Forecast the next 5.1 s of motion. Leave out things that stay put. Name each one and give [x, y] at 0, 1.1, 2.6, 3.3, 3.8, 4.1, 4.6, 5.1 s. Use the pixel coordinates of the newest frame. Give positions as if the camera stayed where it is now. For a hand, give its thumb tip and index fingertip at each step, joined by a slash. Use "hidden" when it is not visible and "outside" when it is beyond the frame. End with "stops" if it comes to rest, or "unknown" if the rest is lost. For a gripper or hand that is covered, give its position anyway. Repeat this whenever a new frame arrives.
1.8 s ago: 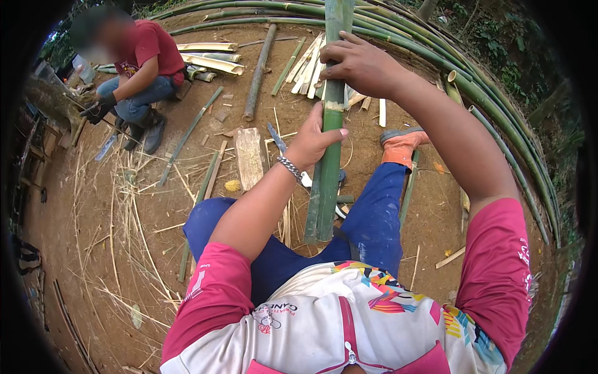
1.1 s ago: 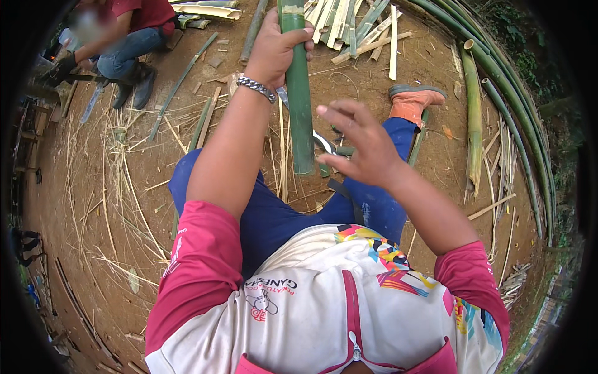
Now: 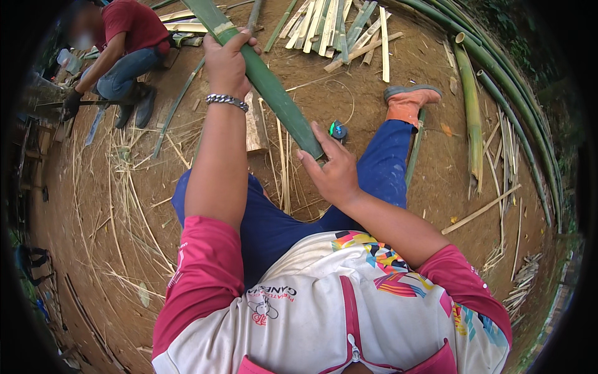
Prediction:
long green bamboo slat: [246, 58] [242, 68] [276, 62] [271, 58] [255, 47] [253, 36] [267, 39] [260, 26]
left hand: [247, 31]/[230, 30] [236, 44]/[236, 45] [262, 37]/[264, 42] [254, 33]/[256, 45] [225, 34]/[249, 40] [227, 30]/[257, 29] [246, 27]/[269, 28] [265, 27]/[272, 35]
right hand: [302, 154]/[315, 125] [315, 172]/[316, 145] [319, 190]/[324, 162] [319, 191]/[319, 161] [328, 190]/[323, 167] [334, 190]/[332, 169] [335, 197]/[335, 176] [326, 198]/[324, 178]

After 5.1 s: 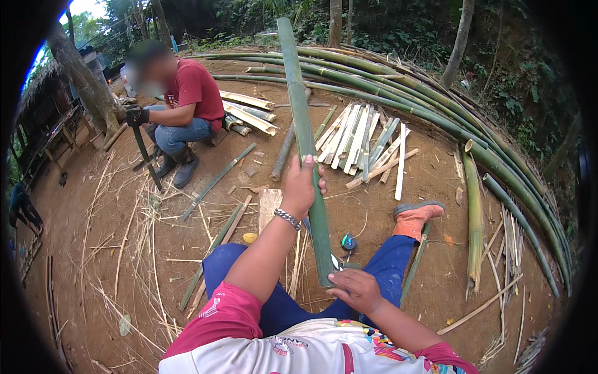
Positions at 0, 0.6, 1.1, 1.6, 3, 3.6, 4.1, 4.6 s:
long green bamboo slat: [306, 152] [403, 135] [404, 138] [391, 142] [384, 144] [323, 155] [237, 218] [240, 242]
shorter green bamboo slat: hidden [414, 129] [414, 133] [399, 136] hidden hidden hidden hidden
pruning saw with white and grey handle: [309, 230] [309, 230] [309, 230] [309, 230] [309, 230] [309, 230] [319, 240] [323, 245]
left hand: [310, 155]/[313, 161] [365, 221]/[360, 217] [359, 230]/[356, 222] [361, 230]/[355, 216] [327, 216]/[320, 199] [305, 181]/[301, 166] [233, 227]/[231, 220] [235, 250]/[233, 244]
right hand: [330, 293]/[331, 277] [380, 156]/[395, 149] [382, 167]/[388, 168] [370, 170]/[382, 170] [375, 141]/[376, 135] [324, 169]/[335, 141] [334, 271]/[339, 259] [345, 281]/[349, 268]

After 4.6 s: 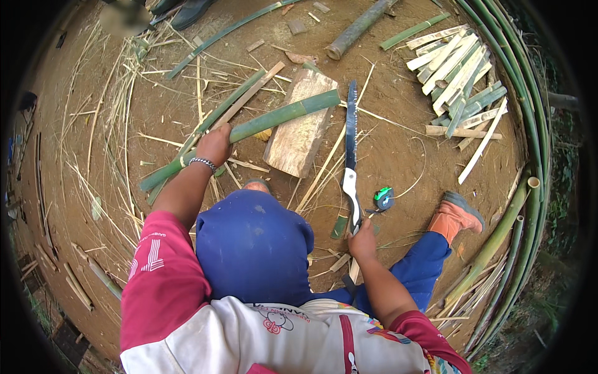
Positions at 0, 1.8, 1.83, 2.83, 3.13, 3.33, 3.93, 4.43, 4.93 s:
long green bamboo slat: [239, 132] [238, 133] [238, 132] [237, 133] [238, 130] [240, 133] [237, 132] [232, 137] [227, 140]
pruning saw with white and grey handle: [349, 175] [329, 150] [332, 156] [333, 159] [314, 115] [341, 184] [316, 120] [325, 118] [341, 155]
left hand: [229, 142]/[227, 133] [233, 141]/[229, 132] [233, 141]/[229, 132] [232, 141]/[229, 133] [232, 142]/[230, 132] [233, 142]/[230, 133] [238, 142]/[231, 132] [248, 141]/[237, 127] [250, 142]/[237, 132]
right hand: [351, 235]/[363, 222] [347, 216]/[349, 204] [349, 222]/[351, 209] [347, 223]/[350, 212] [338, 194]/[342, 184] [349, 235]/[352, 221] [334, 186]/[337, 176] [341, 186]/[346, 179] [352, 218]/[352, 212]

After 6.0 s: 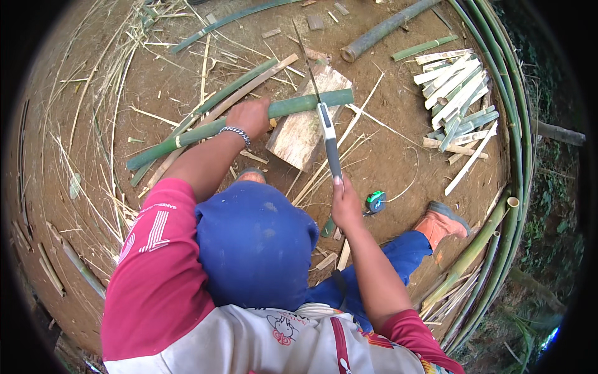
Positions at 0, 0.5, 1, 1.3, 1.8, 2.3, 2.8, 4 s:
pruning saw with white and grey handle: [322, 110] [324, 107] [327, 132] [325, 122] [322, 105] [323, 120] [336, 163] [319, 99]
right hand: [338, 188]/[341, 179] [343, 189]/[340, 190] [342, 205]/[342, 197] [341, 197]/[341, 194] [338, 183]/[337, 182] [339, 194]/[339, 189] [346, 223]/[345, 217] [336, 173]/[336, 173]

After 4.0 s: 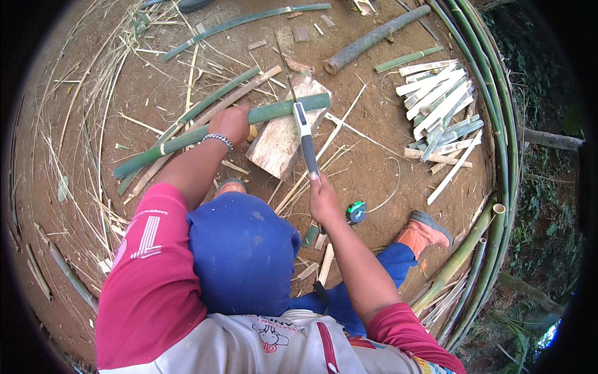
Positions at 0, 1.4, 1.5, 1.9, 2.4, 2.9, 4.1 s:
long green bamboo slat: [222, 125] [222, 128] [218, 128] [220, 126] [220, 127] [222, 127] [204, 133]
pruning saw with white and grey handle: [299, 110] [299, 120] [307, 158] [303, 139] [312, 173] [317, 201] [317, 155]
right hand: [315, 184]/[316, 184] [319, 195]/[318, 192] [323, 221]/[322, 215] [318, 211]/[319, 205] [322, 228]/[323, 220] [325, 244]/[326, 235] [321, 219]/[316, 218]

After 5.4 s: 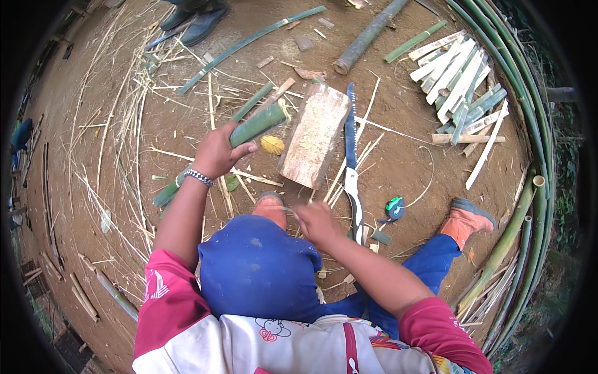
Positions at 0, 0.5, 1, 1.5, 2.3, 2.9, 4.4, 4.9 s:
long green bamboo slat: [222, 148] [229, 150] [225, 194] [217, 165] [210, 143] [216, 149] [266, 140] [266, 140]
shorter green bamboo slat: hidden hidden [227, 202] [225, 203] [217, 205] [266, 217] [284, 154] [286, 148]
tan dry bamboo strip: [469, 138] [469, 138] [469, 138] [469, 138] [469, 138] [469, 138] [469, 140] [475, 164]
left hand: [259, 151]/[238, 138] [266, 150]/[251, 134] [294, 193]/[288, 179] [282, 144]/[277, 131] [260, 111]/[255, 93] [260, 114]/[256, 102] [278, 175]/[268, 147] [276, 173]/[269, 145]
right hand: [297, 217]/[295, 211] [330, 227]/[337, 205] [342, 199]/[347, 183] [360, 220]/[360, 204] [365, 224]/[368, 216] [378, 233]/[377, 229] [431, 136]/[439, 149] [434, 183]/[440, 186]

